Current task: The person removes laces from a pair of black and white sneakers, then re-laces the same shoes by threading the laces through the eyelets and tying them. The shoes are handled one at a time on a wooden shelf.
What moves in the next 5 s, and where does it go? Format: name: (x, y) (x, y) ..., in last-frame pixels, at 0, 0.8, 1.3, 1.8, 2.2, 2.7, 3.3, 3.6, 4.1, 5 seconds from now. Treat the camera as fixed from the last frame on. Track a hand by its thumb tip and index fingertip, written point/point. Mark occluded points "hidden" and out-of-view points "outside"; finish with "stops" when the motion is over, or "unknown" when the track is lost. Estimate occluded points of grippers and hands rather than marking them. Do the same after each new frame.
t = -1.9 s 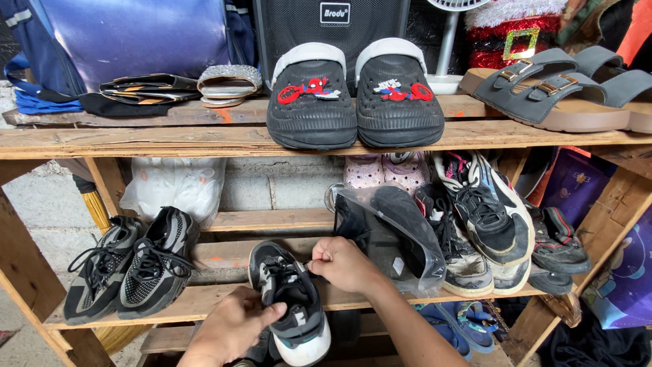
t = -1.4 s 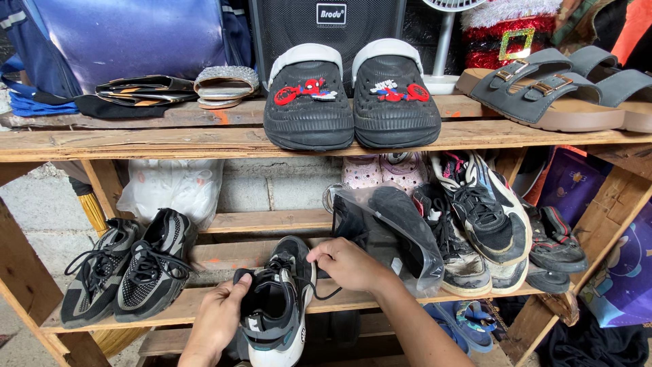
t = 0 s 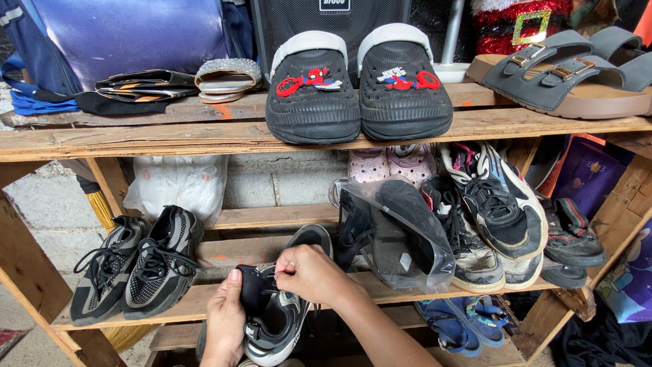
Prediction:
black and grey sneaker with white sole: (285, 298) (296, 296) (298, 298) (299, 301) (295, 304) (297, 302) (282, 309) (275, 288) (286, 287) (280, 277)
black shoelace: (271, 277) (277, 276) (280, 276) (277, 286) (284, 271) (258, 274) (282, 275) (281, 253) (288, 255) (281, 261)
left hand: (234, 273)/(255, 274) (254, 275)/(263, 275) (272, 299)/(272, 286) (267, 301)/(270, 292) (270, 298)/(269, 288) (273, 296)/(271, 277) (261, 280)/(254, 271) (248, 256)/(226, 239) (256, 296)/(247, 267) (251, 274)/(245, 254)
right hand: (278, 279)/(281, 275) (272, 278)/(278, 274) (284, 285)/(277, 266) (280, 285)/(275, 279) (283, 211)/(274, 216) (272, 273)/(281, 276) (286, 230)/(279, 250) (336, 186)/(320, 201) (391, 154)/(376, 157) (375, 185)/(375, 227)

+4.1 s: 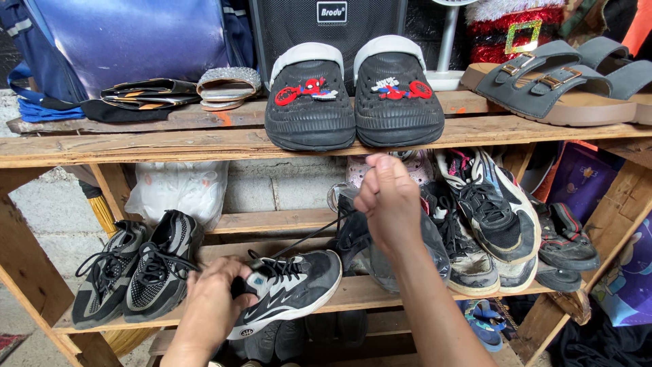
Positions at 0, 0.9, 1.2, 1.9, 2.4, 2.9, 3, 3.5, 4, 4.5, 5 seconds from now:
black and grey sneaker with white sole: (283, 288) (278, 279) (279, 284) (278, 296) (282, 297) (282, 300) (282, 298) (284, 293) (282, 292) (275, 297) (259, 298)
black shoelace: (285, 257) (278, 263) (278, 268) (275, 282) (283, 288) (275, 290) (270, 284) (276, 276) (284, 266) (284, 272) (273, 266)
left hand: (254, 298)/(245, 269) (249, 275)/(243, 256) (253, 283)/(245, 272) (257, 292)/(253, 277) (258, 285)/(252, 273) (259, 285)/(249, 267) (258, 283)/(247, 265) (253, 276)/(247, 259) (255, 283)/(245, 268) (236, 271)/(243, 245) (233, 266)/(226, 263)
right hand: (384, 159)/(370, 162) (368, 188)/(369, 229) (321, 235)/(309, 227) (269, 279)/(266, 276) (269, 278)/(265, 276) (272, 276)/(258, 264) (275, 285)/(266, 263) (261, 287)/(262, 282) (325, 209)/(328, 204) (301, 257)/(292, 255) (285, 260)/(279, 262)

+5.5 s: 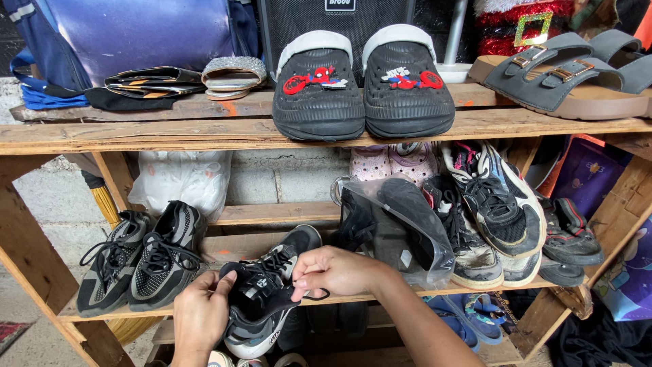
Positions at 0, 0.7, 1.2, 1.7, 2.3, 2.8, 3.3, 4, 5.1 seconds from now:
black and grey sneaker with white sole: (270, 290) (271, 296) (287, 299) (287, 298) (291, 298) (288, 297) (288, 302) (286, 301) (281, 298)
black shoelace: (278, 267) (267, 270) (272, 271) (270, 270) hidden hidden (262, 274) (264, 269) (277, 262)
left hand: (232, 274)/(225, 281) (230, 270)/(235, 283) (242, 272)/(258, 275) (242, 270)/(257, 278) (254, 285)/(252, 275) (255, 288)/(250, 278) (255, 295)/(254, 285) (256, 294)/(254, 284) (253, 284)/(250, 270)
right hand: (299, 284)/(296, 288) (270, 272)/(267, 276) (269, 269)/(263, 265) (267, 268)/(271, 266) (263, 272)/(270, 269) (259, 275)/(262, 268) (268, 273)/(260, 266) (262, 222)/(262, 215) (300, 200)/(287, 213)

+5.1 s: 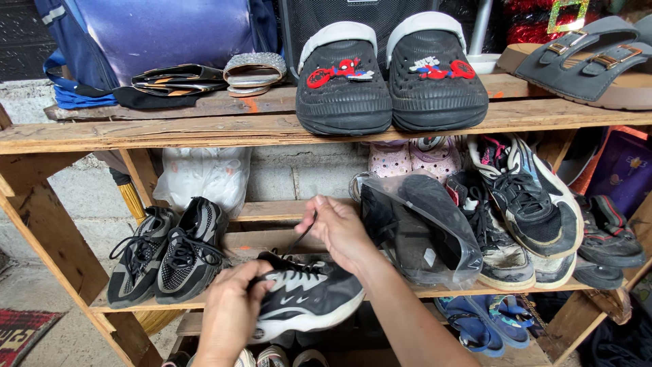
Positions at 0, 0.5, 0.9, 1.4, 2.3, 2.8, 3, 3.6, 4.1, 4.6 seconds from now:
black and grey sneaker with white sole: (300, 297) (287, 302) (301, 290) (299, 290) (301, 292) (298, 292) (298, 292) (299, 292) (297, 295) (302, 292)
black shoelace: (295, 260) (288, 287) (300, 271) (296, 276) (297, 279) (289, 284) (291, 280) (294, 280) (277, 269) (294, 271)
left hand: (271, 282)/(269, 268) (260, 273)/(261, 260) (267, 271)/(261, 257) (268, 273)/(268, 259) (262, 283)/(264, 278) (261, 286)/(262, 283) (262, 283)/(264, 266) (265, 270)/(264, 259) (266, 265)/(254, 255) (265, 266)/(255, 258)
right hand: (318, 198)/(305, 210) (311, 221)/(301, 224) (300, 242)/(288, 237) (286, 257)/(281, 254) (284, 261)/(281, 257) (276, 277)/(272, 273) (282, 273)/(273, 270) (282, 266)/(276, 257) (270, 272)/(272, 259) (278, 242)/(278, 243)

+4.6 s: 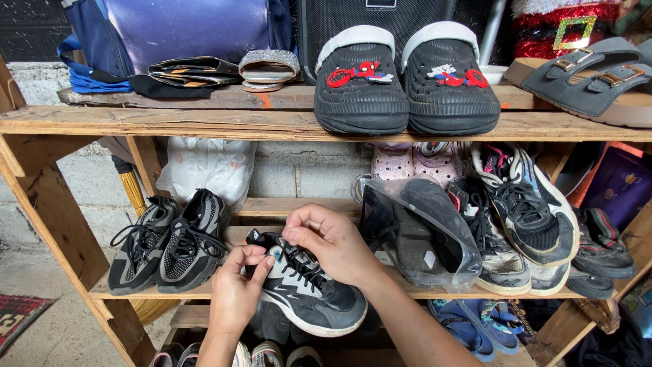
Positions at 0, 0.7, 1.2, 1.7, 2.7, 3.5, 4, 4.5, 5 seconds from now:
black and grey sneaker with white sole: (306, 286) (305, 288) (306, 298) (306, 303) (308, 277) (309, 281) (309, 281) (302, 283) (284, 264)
black shoelace: (302, 265) (297, 282) (300, 283) (301, 294) (301, 258) (307, 257) (306, 257) (302, 258) (248, 226)
left hand: (270, 259)/(261, 251) (271, 281)/(267, 272) (276, 272)/(273, 256) (281, 272)/(284, 272) (281, 233)/(282, 228) (266, 250)/(280, 232) (274, 253)/(283, 244) (273, 261)/(270, 247) (246, 256)/(220, 250)
right hand: (288, 236)/(287, 237) (307, 258)/(274, 253) (314, 249)/(302, 238) (306, 258)/(291, 249) (329, 236)/(329, 246) (370, 194)/(362, 208) (358, 207)/(350, 202) (358, 209)/(350, 203) (314, 293)/(315, 262)

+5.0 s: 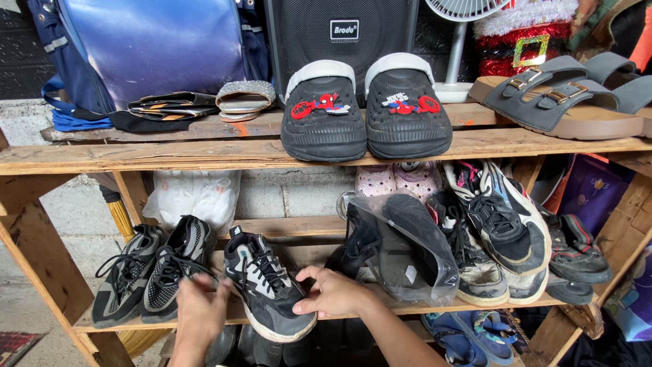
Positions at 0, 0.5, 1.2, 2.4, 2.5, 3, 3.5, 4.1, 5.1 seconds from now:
black and grey sneaker with white sole: (265, 285) (247, 281) (231, 261) stops
black and cream sneaker with pink insole: (499, 215) (499, 215) (499, 215) (499, 215) (494, 213) (467, 199) (343, 220) (292, 259) (305, 296)
left hand: (230, 279)/(204, 275) (250, 335)/(252, 313) (237, 305)/(208, 281) (309, 309)/(301, 276) (319, 311)/(319, 280) (376, 290)/(369, 248) (329, 265)/(318, 245) (307, 286)/(281, 257) (302, 319)/(283, 281)
right hand: (298, 312)/(298, 281) (262, 323)/(278, 292) (253, 319)/(252, 292) (429, 214)/(435, 191) (471, 220)/(494, 192) (495, 216)/(518, 194) (386, 229)/(392, 204) (328, 279)/(331, 253) (316, 289)/(314, 279)

